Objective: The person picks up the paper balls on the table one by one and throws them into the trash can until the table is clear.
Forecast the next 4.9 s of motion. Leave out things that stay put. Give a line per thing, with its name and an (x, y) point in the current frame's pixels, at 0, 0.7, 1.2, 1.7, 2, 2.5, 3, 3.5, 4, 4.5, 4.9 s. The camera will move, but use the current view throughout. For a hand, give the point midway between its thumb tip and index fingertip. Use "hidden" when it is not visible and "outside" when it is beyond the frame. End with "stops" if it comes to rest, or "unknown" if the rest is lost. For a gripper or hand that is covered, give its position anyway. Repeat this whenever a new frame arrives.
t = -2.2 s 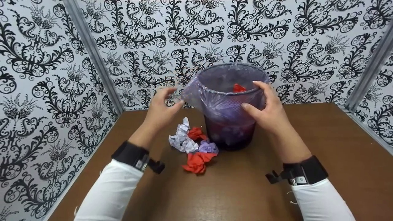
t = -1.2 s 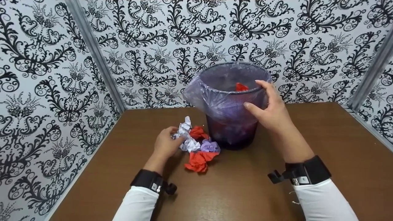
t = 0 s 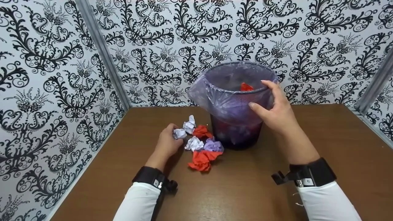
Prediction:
white crumpled paper ball: (179, 133) (164, 117) (160, 89) (172, 58) (190, 50) (217, 53) (229, 66) (229, 69) (226, 89) stops
left hand: (181, 136) (167, 119) (164, 90) (176, 61) (194, 52) (220, 56) (232, 71) (232, 69) (216, 68) (193, 108) (199, 139)

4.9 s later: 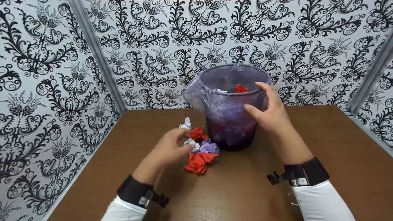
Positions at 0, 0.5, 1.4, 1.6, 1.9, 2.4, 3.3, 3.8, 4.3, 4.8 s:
large red crumpled paper ball: (199, 162) (202, 161) (203, 163) (203, 164) (203, 164) (203, 161) (171, 119) (166, 92) (189, 53) (219, 68)
left hand: (195, 141) (200, 158) (200, 169) (199, 171) (199, 171) (200, 167) (174, 127) (168, 98) (193, 60) (221, 75)

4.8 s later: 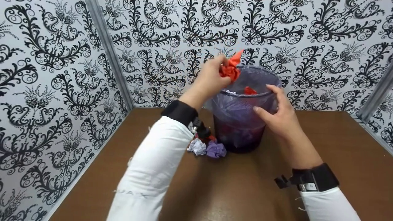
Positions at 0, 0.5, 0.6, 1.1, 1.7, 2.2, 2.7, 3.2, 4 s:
large red crumpled paper ball: (230, 69) (234, 74) (233, 74) (231, 86) (229, 100) stops
white crumpled paper ball: (197, 147) (197, 147) (197, 147) (197, 147) (197, 147) (197, 147) (200, 146) (199, 149) (190, 136)
left hand: (232, 77) (235, 82) (235, 82) (236, 75) (195, 106) (193, 135) (202, 147) (200, 151) (191, 140)

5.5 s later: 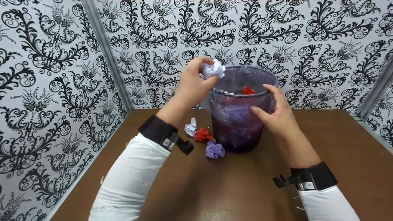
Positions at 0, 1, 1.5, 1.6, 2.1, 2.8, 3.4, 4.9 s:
white crumpled paper ball: (213, 69) (236, 81) hidden hidden hidden hidden hidden hidden
purple crumpled paper ball: (215, 150) (215, 150) (215, 150) (215, 150) (215, 150) (215, 150) (214, 154) (199, 151)
left hand: (217, 72) (239, 83) (238, 80) (236, 80) (205, 99) (211, 147) (215, 156) (197, 156)

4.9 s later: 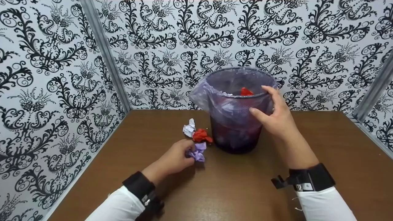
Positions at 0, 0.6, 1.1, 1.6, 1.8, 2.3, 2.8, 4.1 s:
purple crumpled paper ball: (198, 152) (181, 120) (180, 89) (198, 69) (210, 69) (228, 77) (234, 82) (231, 92)
left hand: (195, 157) (180, 129) (181, 98) (199, 78) (209, 78) (226, 86) (232, 83) (184, 110)

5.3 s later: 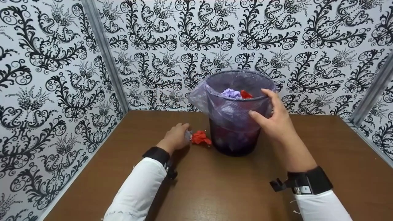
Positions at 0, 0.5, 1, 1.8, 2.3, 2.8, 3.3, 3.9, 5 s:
white crumpled paper ball: (189, 135) (186, 136) (181, 126) (183, 82) (206, 72) (226, 78) (231, 83) (233, 87) (227, 88)
left hand: (190, 136) (186, 137) (182, 129) (186, 85) (209, 73) (229, 81) (236, 86) (237, 85) (190, 109)

